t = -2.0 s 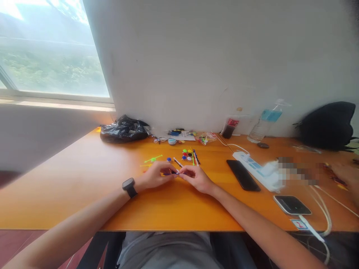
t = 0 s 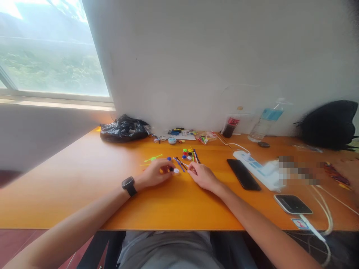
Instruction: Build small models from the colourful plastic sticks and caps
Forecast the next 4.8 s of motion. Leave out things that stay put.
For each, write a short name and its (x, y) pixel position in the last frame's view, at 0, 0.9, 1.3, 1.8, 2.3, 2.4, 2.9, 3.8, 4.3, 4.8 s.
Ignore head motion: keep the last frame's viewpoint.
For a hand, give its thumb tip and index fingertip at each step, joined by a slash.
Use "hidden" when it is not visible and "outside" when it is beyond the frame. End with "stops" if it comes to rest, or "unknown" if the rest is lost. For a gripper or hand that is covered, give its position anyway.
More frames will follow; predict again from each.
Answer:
black plastic stick: hidden hidden (179, 167) (179, 170) (178, 172) stops
right hand: (189, 171)/(189, 172) (187, 167)/(187, 169) (186, 168)/(185, 171) (181, 170)/(181, 175) (181, 172)/(178, 175) (181, 171)/(178, 173) (181, 172)/(178, 174) (181, 175)/(176, 176) (182, 170)/(178, 172) (184, 170)/(182, 157)

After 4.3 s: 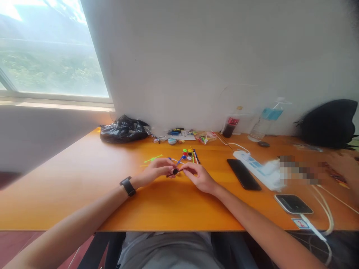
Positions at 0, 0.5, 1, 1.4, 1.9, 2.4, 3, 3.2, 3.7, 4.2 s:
black plastic cap: (175, 171) (175, 167) (175, 168) (175, 168) (157, 154) (145, 144) (159, 171) (159, 171) hidden hidden
black plastic stick: (176, 171) (176, 173) (175, 172) (175, 171) (158, 155) (145, 143) (162, 172) (162, 172) hidden hidden
left hand: (175, 168)/(176, 171) (176, 169)/(175, 168) (176, 168)/(174, 167) (175, 168)/(173, 166) (149, 140)/(149, 141) (139, 136)/(145, 140) (168, 171)/(169, 174) (165, 175)/(167, 178) (172, 175)/(176, 164) (173, 175)/(171, 170)
right hand: (182, 171)/(178, 172) (184, 171)/(182, 158) (187, 168)/(179, 168) (191, 161)/(187, 175) (190, 160)/(185, 176) (189, 159)/(184, 178) (182, 171)/(181, 173) (182, 173)/(177, 169) (178, 177)/(173, 168) (181, 172)/(181, 171)

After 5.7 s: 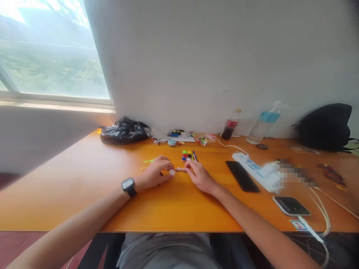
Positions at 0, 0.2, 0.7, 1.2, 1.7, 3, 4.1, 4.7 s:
white plastic stick: (181, 169) (181, 167) (178, 171) (177, 174) (178, 176) hidden hidden (175, 180)
left hand: (173, 174)/(175, 172) (173, 171)/(173, 170) (175, 175)/(175, 171) (177, 176)/(178, 177) stops
right hand: (187, 168)/(187, 171) (187, 168)/(188, 169) (183, 173)/(180, 174) (180, 178)/(178, 179) (180, 179)/(178, 181) (180, 178)/(179, 181) (180, 181)/(180, 183) (181, 181)/(181, 184)

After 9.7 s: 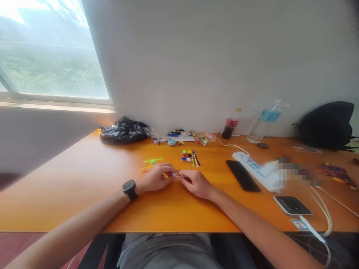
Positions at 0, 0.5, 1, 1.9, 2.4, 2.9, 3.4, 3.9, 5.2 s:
white plastic cap: (174, 175) (175, 175) (176, 175) (175, 170) (175, 169) (175, 170) (176, 172) (176, 170) (165, 159)
white plastic stick: (177, 176) (178, 175) (174, 179) (176, 170) (175, 169) (176, 170) (179, 171) (177, 168) (167, 158)
left hand: (174, 176)/(179, 177) (176, 175)/(179, 175) (178, 176)/(179, 172) (175, 169)/(175, 167) (175, 169)/(174, 168) (176, 171)/(174, 169) (177, 175)/(176, 173) (176, 172)/(177, 170) (167, 161)/(163, 160)
right hand: (180, 178)/(180, 183) (181, 175)/(180, 179) (183, 173)/(179, 174) (182, 174)/(178, 169) (183, 172)/(182, 183) (183, 171)/(180, 178) (183, 172)/(177, 164) (185, 170)/(183, 157) (183, 175)/(183, 176)

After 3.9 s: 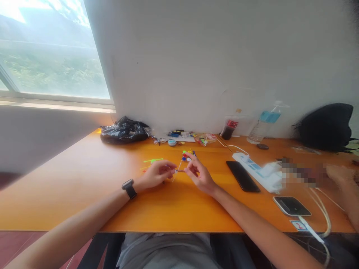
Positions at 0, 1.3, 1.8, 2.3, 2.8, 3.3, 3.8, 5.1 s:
blue plastic stick: (181, 171) (176, 174) (174, 175) (177, 169) (178, 170) (178, 172) (177, 173) (177, 175)
white plastic cap: (176, 170) (165, 159) (166, 164) (165, 163) hidden hidden hidden hidden
white plastic stick: (178, 168) (167, 158) (168, 164) (167, 163) hidden hidden hidden (166, 160)
blue plastic cap: hidden (169, 166) (169, 166) (169, 166) (175, 171) (175, 172) (175, 173) (174, 175)
left hand: (177, 172)/(177, 170) (167, 161)/(163, 160) (169, 166)/(168, 165) (166, 165)/(168, 164) (173, 172)/(179, 171) (176, 173)/(178, 174) (175, 173)/(179, 174) (176, 175)/(177, 177)
right hand: (185, 170)/(183, 157) (184, 175)/(183, 176) (184, 175)/(185, 178) (185, 171)/(185, 173) (181, 171)/(181, 173) (181, 171)/(180, 173) (181, 174)/(178, 174) (182, 175)/(177, 177)

